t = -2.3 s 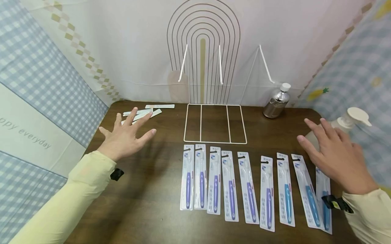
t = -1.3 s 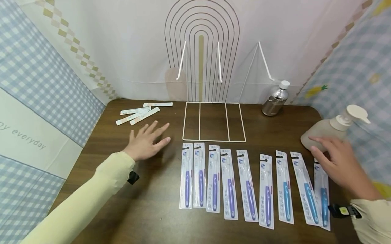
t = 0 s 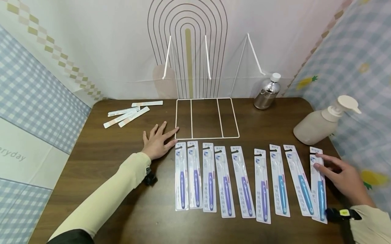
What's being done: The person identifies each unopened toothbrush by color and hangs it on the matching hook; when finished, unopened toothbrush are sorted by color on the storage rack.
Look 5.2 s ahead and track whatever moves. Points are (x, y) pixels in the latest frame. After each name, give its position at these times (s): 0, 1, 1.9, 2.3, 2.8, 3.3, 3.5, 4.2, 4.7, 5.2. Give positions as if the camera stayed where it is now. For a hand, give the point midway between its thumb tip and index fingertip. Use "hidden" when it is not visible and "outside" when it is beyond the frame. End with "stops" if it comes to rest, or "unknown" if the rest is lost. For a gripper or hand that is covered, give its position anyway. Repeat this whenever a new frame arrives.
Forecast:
blue packaged toothbrush: (318, 184) (268, 114) (246, 80) (244, 71) (240, 65) stops
blue packaged toothbrush: (299, 180) (299, 180) (299, 180) (299, 180) (299, 180) (299, 180) (299, 180) (299, 180) (294, 157) (274, 124)
right hand: (316, 159) (272, 97) (248, 64) (245, 54) (254, 70) (287, 134) (295, 147) (296, 155) (295, 135) (281, 108)

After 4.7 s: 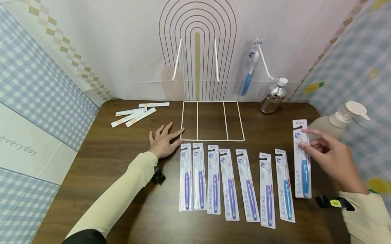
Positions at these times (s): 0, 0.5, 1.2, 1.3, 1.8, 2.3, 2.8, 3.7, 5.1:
blue packaged toothbrush: (302, 159) (284, 127) (260, 102) (259, 96) (252, 77) (251, 71) stops
blue packaged toothbrush: (285, 186) (285, 186) (285, 186) (285, 186) (285, 186) (285, 186) (285, 186) (290, 170) (260, 99)
right hand: (302, 139) (288, 111) (265, 85) (263, 81) (257, 62) (270, 77) (289, 149) (289, 147) (264, 82)

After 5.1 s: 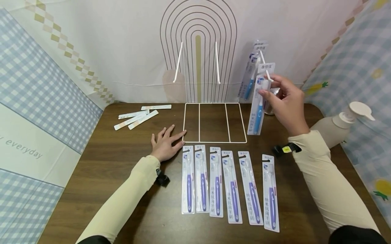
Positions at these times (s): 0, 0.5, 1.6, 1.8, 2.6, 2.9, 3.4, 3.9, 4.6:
blue packaged toothbrush: (260, 100) (254, 82) (254, 76) stops
purple packaged toothbrush: (270, 192) (270, 192) (270, 192) (270, 191) (272, 182) (258, 157) (225, 115) (215, 99) (214, 74)
right hand: (264, 83) (257, 67) (269, 150) (270, 165) (271, 158) (258, 138) (226, 100) (217, 86) (214, 60)

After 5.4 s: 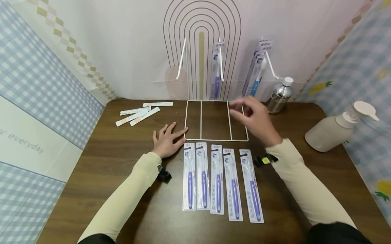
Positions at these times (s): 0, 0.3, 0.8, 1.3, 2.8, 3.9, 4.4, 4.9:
purple packaged toothbrush: (251, 186) (251, 186) (253, 185) (249, 159) (218, 79) (217, 69) stops
purple packaged toothbrush: (233, 184) (233, 184) (233, 184) (233, 184) (233, 184) (233, 184) (233, 186) (236, 177)
right hand: (232, 109) (245, 147) (247, 161) (243, 140) (219, 67) (230, 140) (230, 162) (233, 153)

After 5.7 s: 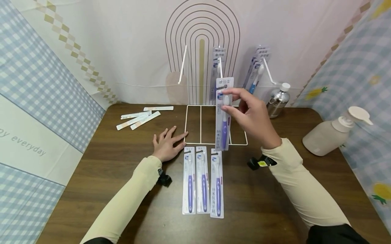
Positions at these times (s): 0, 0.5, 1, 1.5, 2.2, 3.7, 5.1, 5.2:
purple packaged toothbrush: (223, 115) (216, 102) (215, 84) (218, 78) (218, 78) (218, 78) hidden hidden
purple packaged toothbrush: (217, 184) (217, 184) (217, 184) (217, 184) (217, 183) (222, 114) (220, 84) (220, 84)
right hand: (223, 101) (218, 89) (217, 73) (221, 81) (217, 158) (224, 99) (221, 94) (217, 107)

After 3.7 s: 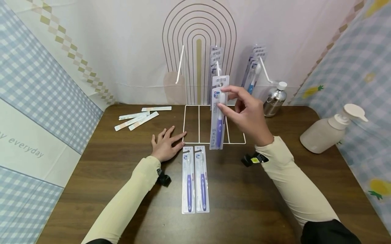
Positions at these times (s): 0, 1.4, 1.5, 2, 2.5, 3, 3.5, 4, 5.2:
purple packaged toothbrush: (219, 113) (216, 83) (216, 83) (216, 83) (216, 83) (216, 83) (216, 83) hidden hidden
purple packaged toothbrush: (202, 179) (202, 179) (202, 179) (202, 179) (204, 182) (211, 142) (219, 112) (216, 98) (214, 89)
right hand: (222, 99) (218, 94) (214, 107) (202, 154) (201, 158) (211, 128) (222, 98) (219, 87) (193, 142)

